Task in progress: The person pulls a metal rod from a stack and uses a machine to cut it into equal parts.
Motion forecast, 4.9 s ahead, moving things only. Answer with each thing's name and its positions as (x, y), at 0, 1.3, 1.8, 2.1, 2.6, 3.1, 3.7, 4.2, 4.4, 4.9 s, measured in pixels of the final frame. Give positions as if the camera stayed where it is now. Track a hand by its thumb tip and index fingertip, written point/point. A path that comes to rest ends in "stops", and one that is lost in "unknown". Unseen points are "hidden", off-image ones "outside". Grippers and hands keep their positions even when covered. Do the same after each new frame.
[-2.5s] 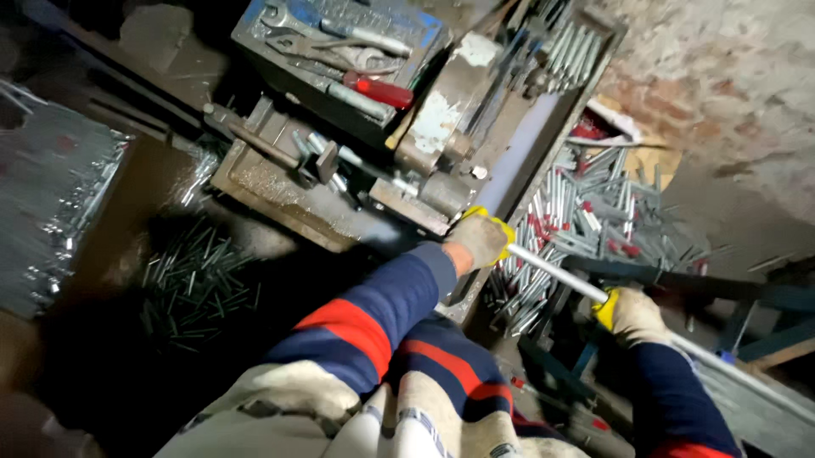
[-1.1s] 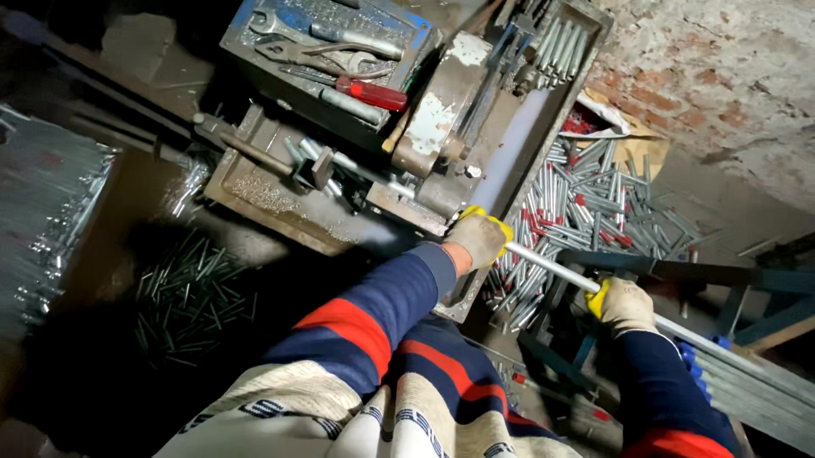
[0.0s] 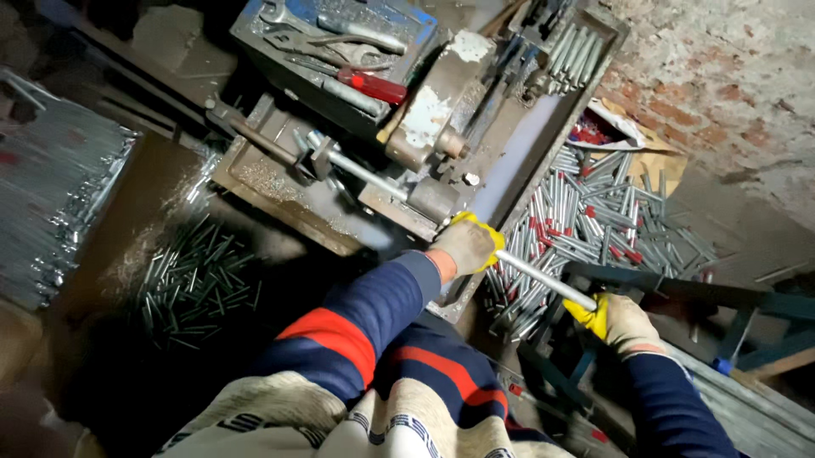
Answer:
right hand: (576, 304)/(591, 310) (596, 312)/(595, 308) (584, 300)/(592, 303) (584, 295)/(592, 297) (580, 311)/(600, 310) (595, 303)/(598, 303) (641, 341)/(651, 329) (587, 309)/(585, 304) (590, 304)/(592, 302) (587, 293)/(594, 295)

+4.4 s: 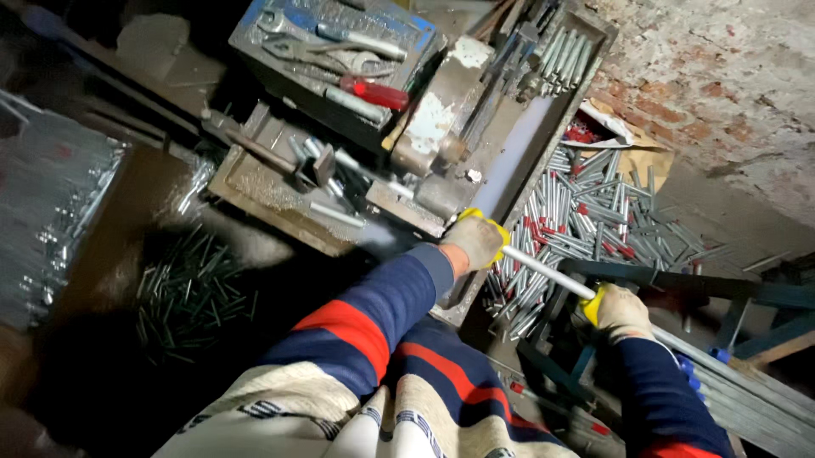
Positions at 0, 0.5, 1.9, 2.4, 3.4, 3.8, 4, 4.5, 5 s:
right hand: (594, 303)/(595, 301) (590, 292)/(597, 294) (608, 309)/(622, 304) (583, 305)/(588, 300) (586, 293)/(606, 293) (584, 309)/(592, 314) (598, 306)/(603, 306) (601, 299)/(611, 296) (604, 316)/(612, 304)

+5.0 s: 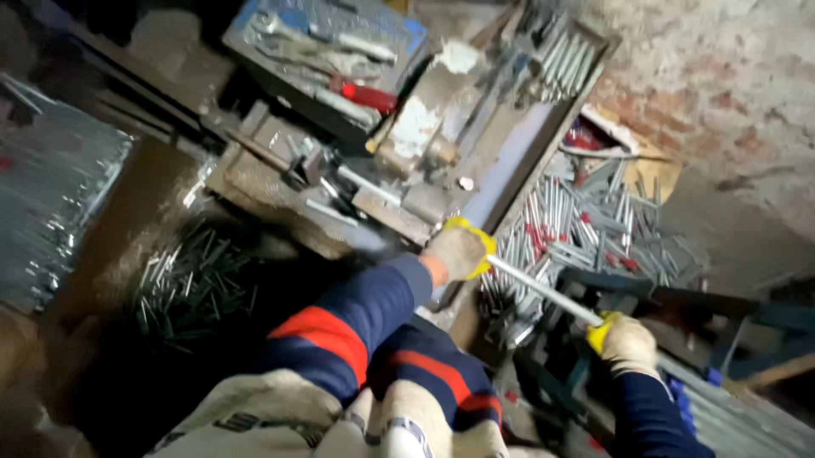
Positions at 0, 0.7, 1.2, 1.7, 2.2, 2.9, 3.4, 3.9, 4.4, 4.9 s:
long silver metal rod: (551, 294) (552, 283) (554, 280) (549, 287) (555, 281) (544, 292) (554, 288) (553, 275) (551, 290) (555, 280)
right hand: (598, 327)/(607, 315) (588, 317)/(599, 318) (582, 304)/(604, 303) (583, 315)/(589, 320) (583, 311)/(597, 308) (574, 314)/(577, 312) (582, 308)/(587, 310) (578, 299)/(596, 295) (572, 317)/(578, 321) (582, 310)/(593, 307)

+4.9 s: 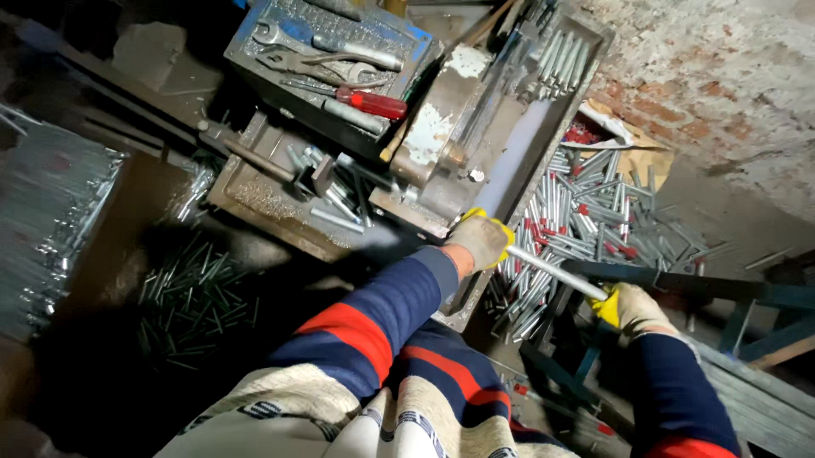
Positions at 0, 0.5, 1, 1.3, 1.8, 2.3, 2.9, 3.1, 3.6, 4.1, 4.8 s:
left hand: (503, 248)/(493, 244) (493, 264)/(487, 260) (499, 254)/(493, 249) (501, 254)/(495, 251) (501, 245)/(493, 249) (494, 262)/(484, 255) (503, 243)/(494, 245) (498, 242)/(495, 247) (496, 263)/(484, 254) (499, 252)/(494, 253) (495, 251)/(486, 247)
right hand: (592, 304)/(602, 300) (630, 343)/(651, 335) (597, 306)/(600, 305) (600, 305)/(603, 308) (589, 295)/(610, 290) (586, 310)/(596, 310) (594, 300)/(611, 296) (626, 315)/(641, 300) (586, 311)/(589, 305) (596, 303)/(598, 305) (593, 300)/(613, 304)

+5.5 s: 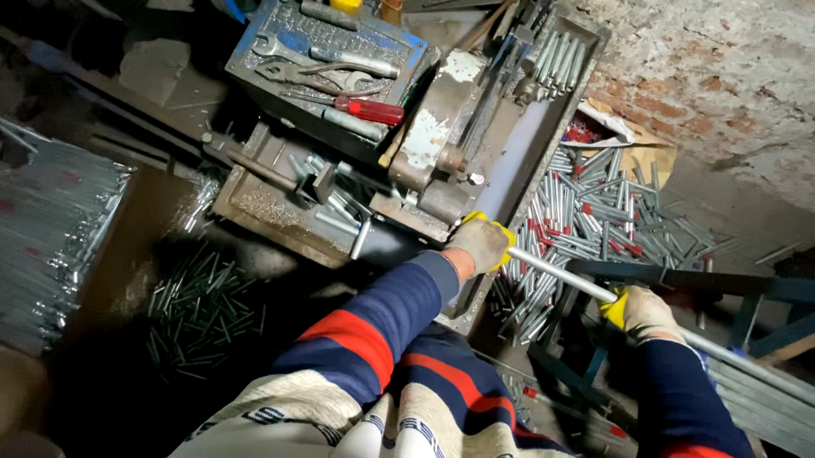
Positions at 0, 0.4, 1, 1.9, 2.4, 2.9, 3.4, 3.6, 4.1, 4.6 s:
long silver metal rod: (565, 276) (565, 275) (564, 285) (564, 274) (563, 283) (565, 274) (557, 291) (557, 289) (562, 280) (563, 273)
left hand: (499, 249)/(497, 253) (501, 248)/(494, 249) (504, 260)/(493, 254) (500, 247)/(491, 245) (498, 258)/(490, 254) (502, 246)/(497, 250) (501, 267)/(488, 261) (502, 264)/(489, 257) (502, 256)/(496, 255) (502, 247)/(495, 247)
right hand: (600, 310)/(620, 307) (639, 325)/(653, 309) (597, 310)/(599, 304) (588, 294)/(614, 295) (592, 307)/(599, 307) (599, 297)/(609, 294) (610, 324)/(627, 318) (594, 308)/(597, 306) (599, 304)/(602, 302) (595, 301)/(622, 295)

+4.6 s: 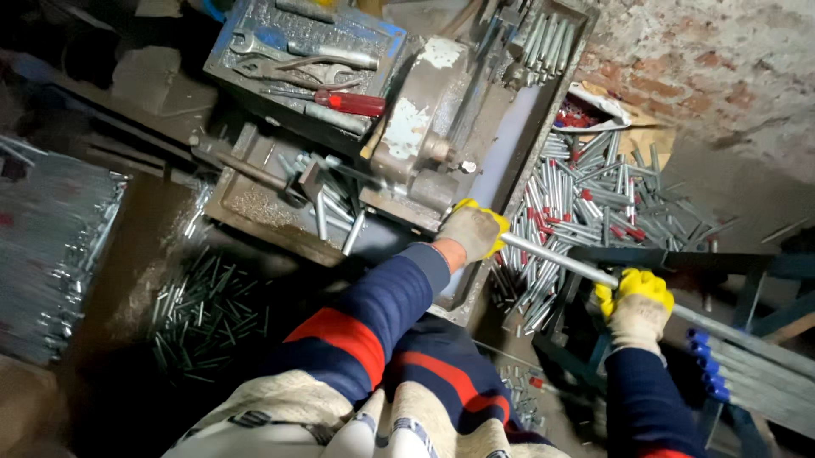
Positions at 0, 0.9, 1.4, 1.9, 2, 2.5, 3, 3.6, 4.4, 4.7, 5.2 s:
left hand: (499, 238)/(492, 238) (498, 241)/(494, 245) (495, 252)/(488, 249) (496, 245)/(488, 241) (495, 244)/(488, 241) (501, 240)/(497, 240) (492, 254)/(482, 249) (499, 239)/(498, 243) (492, 248)/(484, 246) (495, 239)/(490, 241) (500, 237)/(495, 240)
right hand: (596, 287)/(623, 280) (610, 298)/(622, 290) (645, 327)/(662, 311) (600, 287)/(599, 283) (599, 289)/(599, 285) (594, 284)/(602, 280) (597, 302)/(612, 298) (608, 298)/(626, 292) (593, 295)/(595, 287) (608, 288)/(605, 288) (601, 282)/(607, 284)

